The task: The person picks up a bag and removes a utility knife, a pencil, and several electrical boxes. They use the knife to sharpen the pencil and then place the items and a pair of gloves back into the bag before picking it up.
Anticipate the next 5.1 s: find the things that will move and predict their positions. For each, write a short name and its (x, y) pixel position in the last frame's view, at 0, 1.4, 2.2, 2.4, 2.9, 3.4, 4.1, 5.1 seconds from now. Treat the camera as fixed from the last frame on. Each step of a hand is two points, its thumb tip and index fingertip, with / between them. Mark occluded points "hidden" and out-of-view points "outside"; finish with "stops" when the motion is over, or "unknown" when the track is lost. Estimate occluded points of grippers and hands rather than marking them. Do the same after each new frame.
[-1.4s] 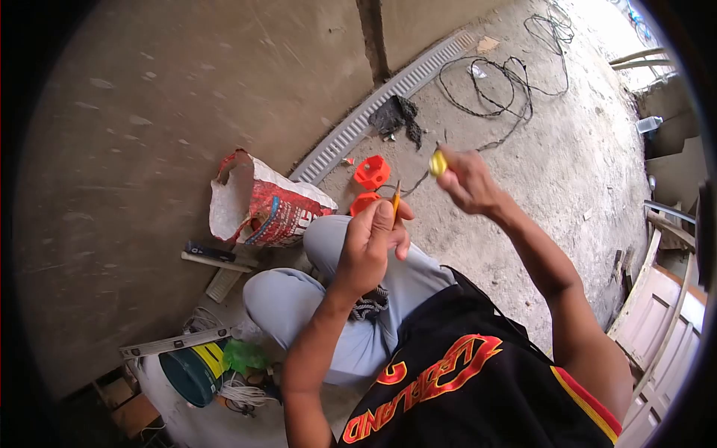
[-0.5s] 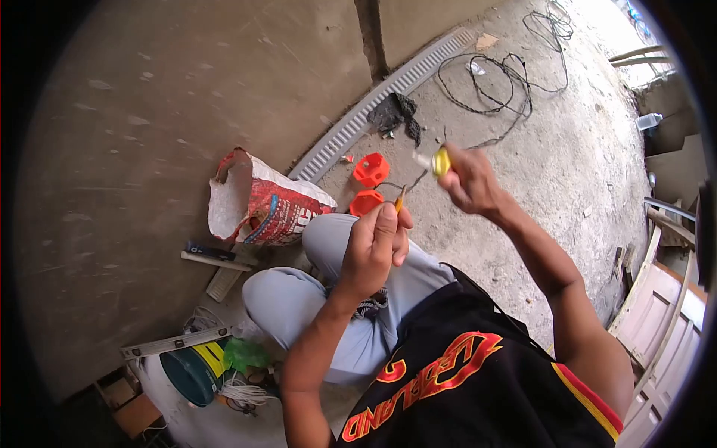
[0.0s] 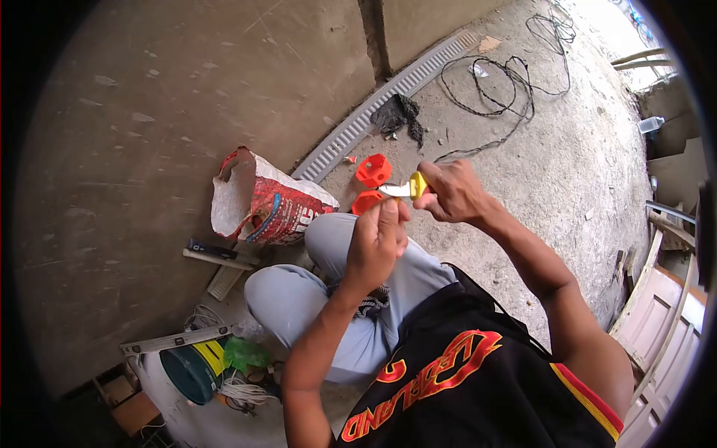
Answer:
yellow-handled utility knife: (417, 186) (439, 137) (445, 139) (426, 183) (428, 167) (429, 177) (422, 187) (426, 187)
left hand: (393, 199)/(407, 222) (391, 195)/(410, 214) (405, 205)/(410, 214) (400, 199)/(407, 209) (394, 197)/(412, 216) (399, 196)/(412, 207) (405, 203)/(410, 213) (394, 201)/(405, 213)
right hand: (413, 193)/(433, 180) (431, 146)/(447, 148) (438, 150)/(453, 152) (433, 193)/(439, 185) (426, 180)/(441, 168) (431, 185)/(441, 179) (423, 193)/(436, 185) (429, 196)/(438, 190)

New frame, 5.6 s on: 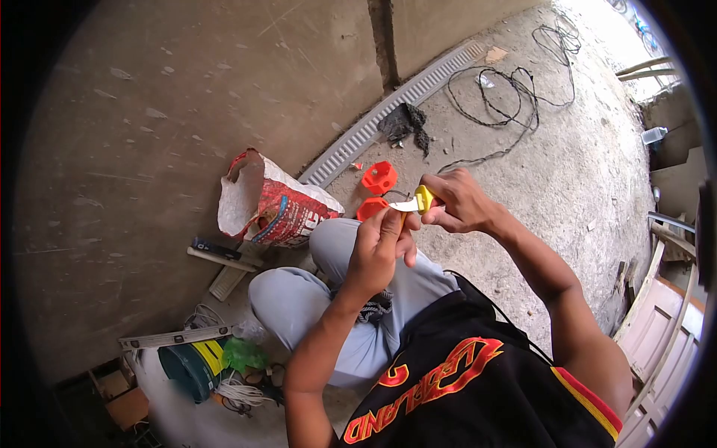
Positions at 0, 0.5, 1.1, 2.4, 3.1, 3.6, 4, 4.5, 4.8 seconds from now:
yellow-handled utility knife: (422, 199) (428, 197) (431, 177) (442, 167) (429, 201) (437, 176) (449, 172) (440, 176) (424, 196)
orange pencil: (402, 217) (403, 218) (392, 203) (407, 203) stops
left hand: (395, 203)/(416, 225) (391, 204)/(418, 221) (383, 198)/(402, 212) (409, 206)/(419, 214) (405, 203)/(413, 203) (408, 212)/(416, 206) (413, 214)/(411, 199) (406, 209)/(417, 204) (404, 207)/(414, 199)
right hand: (422, 219)/(438, 196) (429, 217)/(439, 192) (430, 190)/(441, 180) (437, 181)/(446, 178) (429, 216)/(440, 202) (429, 188)/(448, 181) (428, 192)/(426, 188) (424, 186)/(439, 187) (421, 215)/(442, 198)

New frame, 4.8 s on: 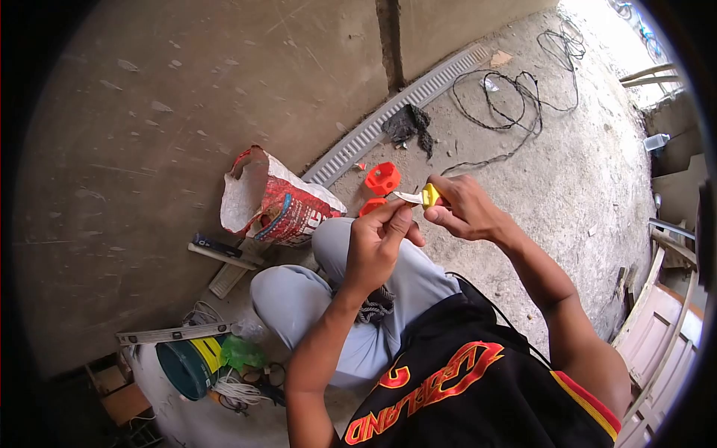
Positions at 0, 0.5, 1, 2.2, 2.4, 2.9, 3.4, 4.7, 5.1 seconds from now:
yellow-handled utility knife: (429, 196) (442, 157) (427, 194) (394, 155) (377, 174) (368, 199) (413, 135) (340, 185) (378, 146)
orange pencil: (410, 205) (416, 210) (406, 202) (204, 248) (213, 241) (217, 239) (217, 246) (251, 253) (246, 257)
orange electrical box: (382, 178) (382, 178) (382, 178) (382, 178) (373, 182) (356, 181) stops
orange electrical box: (373, 207) (373, 207) (373, 207) (373, 207) (373, 207) (375, 215) (397, 151) (375, 169) (375, 169)
red and white woven sack: (280, 204) (280, 204) (280, 204) (262, 207) (262, 207) (266, 204) (265, 205) (307, 229) (294, 229)
pale yellow box with red end: hidden hidden hidden (245, 220) (245, 219) (250, 215) (251, 216) (271, 242) (271, 237)
left hand: (409, 206)/(419, 199) (410, 209)/(425, 212) (411, 205)/(413, 195) (213, 225)/(214, 235) (221, 224)/(220, 234) (227, 224)/(225, 233) (218, 228)/(224, 243) (253, 251)/(249, 261) (252, 251)/(249, 260)
right hand: (426, 215)/(446, 199) (431, 169)/(450, 168) (426, 210)/(441, 197) (385, 164)/(397, 162) (371, 180)/(378, 171) (371, 200)/(371, 194) (402, 148)/(411, 143) (339, 199)/(336, 182) (381, 157)/(384, 143)

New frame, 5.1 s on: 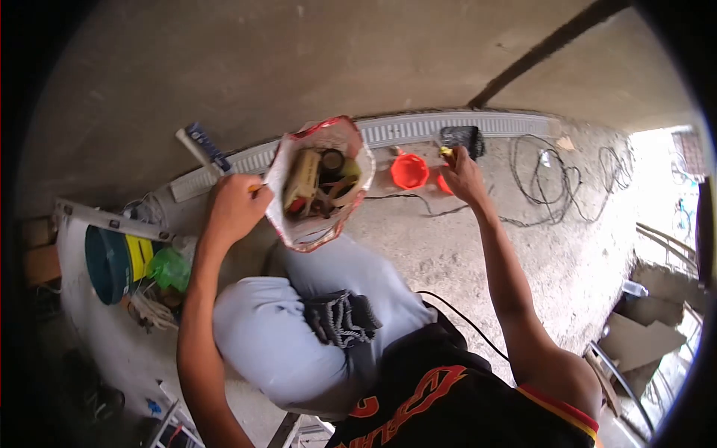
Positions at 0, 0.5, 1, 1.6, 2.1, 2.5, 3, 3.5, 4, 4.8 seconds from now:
yellow-handled utility knife: (446, 151) (453, 179) hidden hidden (463, 181) stops
orange pencil: (254, 188) (268, 189) (258, 187) (248, 191) (253, 198) (259, 196) (258, 189) (263, 182) (269, 176) (268, 188)
red and white woven sack: (320, 183) (322, 185) (318, 182) (315, 187) (321, 192) (319, 194) (315, 188) (316, 189) (315, 189) (329, 208)
pale yellow box with red end: (301, 181) (296, 184) (294, 192) (446, 173) (423, 252) (418, 247) stops
right hand: (443, 163)/(452, 153) (452, 175)/(451, 164) (313, 183)/(307, 181) (471, 178)/(460, 142) (428, 242)/(417, 236) (334, 189)/(326, 182) (308, 181)/(304, 168) (304, 220)/(300, 212) (315, 171)/(322, 166) (354, 219)/(341, 206)

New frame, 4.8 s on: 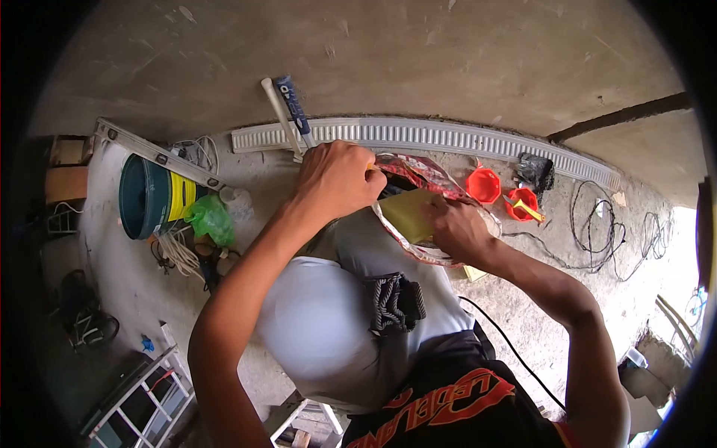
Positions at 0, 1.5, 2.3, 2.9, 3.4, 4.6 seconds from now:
orange pencil: (371, 168) (396, 176) (385, 177) (377, 178) (368, 161) (359, 137)
red and white woven sack: (430, 207) (438, 201) (436, 194) (439, 198) (433, 194) (430, 175)
left hand: (374, 168)/(355, 169) (392, 178)/(379, 178) (396, 169)/(378, 171) (390, 185)/(371, 183) (379, 166)/(362, 168) (380, 136)/(359, 141)
right hand: (436, 221)/(427, 204) (451, 228)/(452, 225) (422, 201)/(426, 198) (406, 188)/(405, 183) (449, 191)/(454, 187) (502, 248)/(507, 245)

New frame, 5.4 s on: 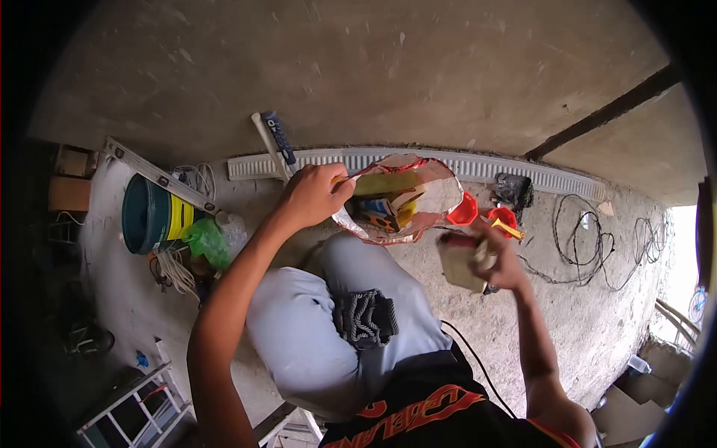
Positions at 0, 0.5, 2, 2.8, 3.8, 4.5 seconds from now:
orange pencil: (338, 180) (326, 162) (315, 164) hidden (376, 161) hidden
red and white woven sack: (397, 198) (392, 195) (358, 157) (387, 176) stops
pale yellow box with red end: (464, 261) (376, 193) hidden hidden hidden hidden
black and grey striped pouch: (364, 318) (364, 318) (422, 257) (385, 105) (411, 113) (411, 113)
black tape measure: (491, 289) hidden hidden hidden (490, 275) (568, 365)
left hand: (350, 179)/(336, 184) (341, 159)/(326, 166) (335, 163)/(319, 166) (317, 100)/(313, 104) (390, 172)/(382, 156) (522, 279)/(518, 279)
right hand: (473, 265)/(475, 231) (399, 204)/(405, 175) (473, 270)/(466, 175) (432, 141)/(455, 128) (485, 286)/(497, 267) (548, 380)/(571, 342)

